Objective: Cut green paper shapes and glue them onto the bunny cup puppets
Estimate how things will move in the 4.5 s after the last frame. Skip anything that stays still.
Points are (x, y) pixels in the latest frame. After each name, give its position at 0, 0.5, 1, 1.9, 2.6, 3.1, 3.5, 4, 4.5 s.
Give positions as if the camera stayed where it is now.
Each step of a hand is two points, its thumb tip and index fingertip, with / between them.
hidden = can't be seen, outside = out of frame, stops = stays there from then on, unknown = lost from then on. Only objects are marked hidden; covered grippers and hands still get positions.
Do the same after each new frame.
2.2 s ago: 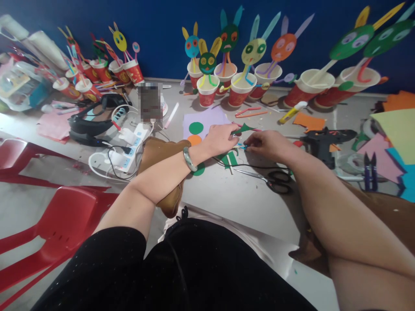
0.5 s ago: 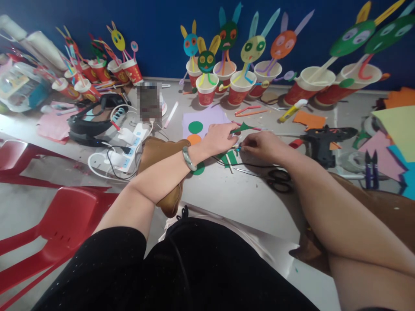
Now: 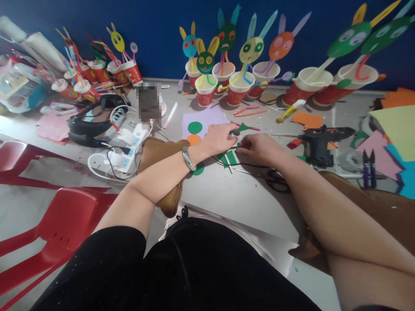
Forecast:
small green paper scrap: (243, 128) (242, 127) (242, 127) (242, 126) (242, 124) (247, 124) (248, 124) (251, 123) (264, 126)
left hand: (230, 137)/(238, 137) (232, 136)/(233, 139) (232, 137)/(233, 139) (232, 130)/(235, 136) (232, 131)/(234, 137) (241, 135)/(240, 139) (246, 130)/(244, 139) (252, 125)/(250, 135) (256, 135)/(250, 139)

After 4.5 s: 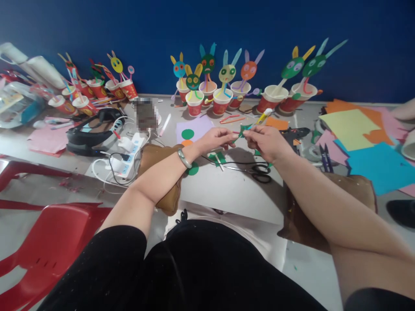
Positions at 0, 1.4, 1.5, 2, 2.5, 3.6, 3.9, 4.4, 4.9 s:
small green paper scrap: (244, 130) (231, 128) (231, 128) (231, 127) (230, 126) (232, 128) stops
left hand: (239, 136)/(235, 140) (228, 135)/(227, 137) stops
right hand: (238, 130)/(249, 136) (233, 151)/(232, 149) (234, 151)/(232, 151) (234, 148)/(233, 151) (229, 152)/(226, 155) (225, 148)/(233, 150) (223, 155)/(223, 154) (229, 148)/(232, 152) (264, 148)/(266, 149)

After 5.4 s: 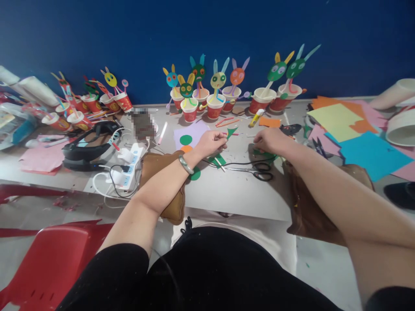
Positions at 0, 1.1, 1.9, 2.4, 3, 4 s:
right hand: (257, 145)/(254, 148) (250, 144)/(249, 148) (248, 150)/(248, 153) (249, 152)/(247, 154) (243, 142)/(251, 147) (306, 220)/(312, 223)

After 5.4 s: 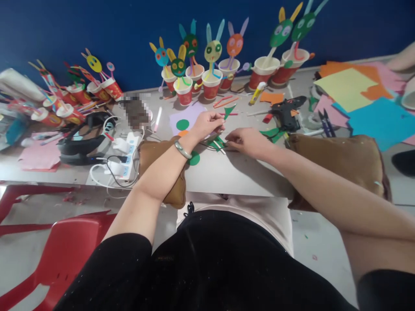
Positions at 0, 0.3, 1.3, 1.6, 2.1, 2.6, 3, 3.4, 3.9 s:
small green paper scrap: (228, 111) (230, 110) (234, 114) (233, 118) (239, 123) (234, 167) stops
large green paper piece: (272, 134) (272, 134) (272, 134) (272, 134) (256, 130) (238, 118) (237, 123) (229, 109) (202, 81)
black-handled scissors: (254, 150) (254, 150) (254, 150) (254, 150) (254, 150) (254, 150) (254, 150) (255, 150) (266, 152)
left hand: (224, 121)/(223, 121) (225, 121)/(225, 121) (224, 124)/(226, 121) (226, 127)/(227, 125) (230, 128)/(229, 130) (244, 146)/(237, 133) (236, 131)/(227, 133) (225, 117)/(221, 119) (201, 90)/(195, 94)
right hand: (228, 143)/(225, 144) (223, 142)/(223, 146) (335, 208)/(336, 201) (278, 142)/(276, 140) (258, 134)/(261, 133) (234, 125)/(236, 124) (248, 130)/(249, 126) (268, 152)/(268, 148) (277, 154)/(279, 152)

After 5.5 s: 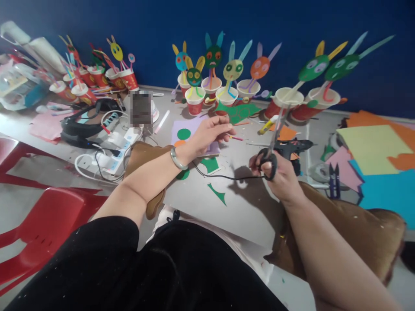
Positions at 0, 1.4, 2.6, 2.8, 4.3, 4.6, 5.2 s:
large green paper piece: (238, 111) (248, 136) (247, 135) (247, 134) (242, 136) stops
left hand: (233, 124)/(228, 124) (251, 146)/(237, 150) (256, 145)/(235, 150) (259, 144)/(235, 150) (259, 144)/(237, 153) (257, 144)/(236, 153) (255, 143)/(233, 152)

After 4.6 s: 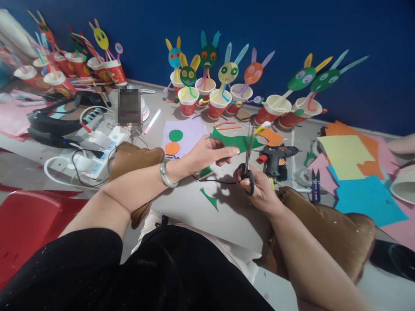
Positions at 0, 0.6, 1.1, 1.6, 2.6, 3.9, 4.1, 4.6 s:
left hand: (252, 151)/(229, 159) (249, 150)/(227, 158) (250, 153)/(226, 159) (250, 152)/(223, 159) (246, 152)/(215, 153) (251, 149)/(227, 158) stops

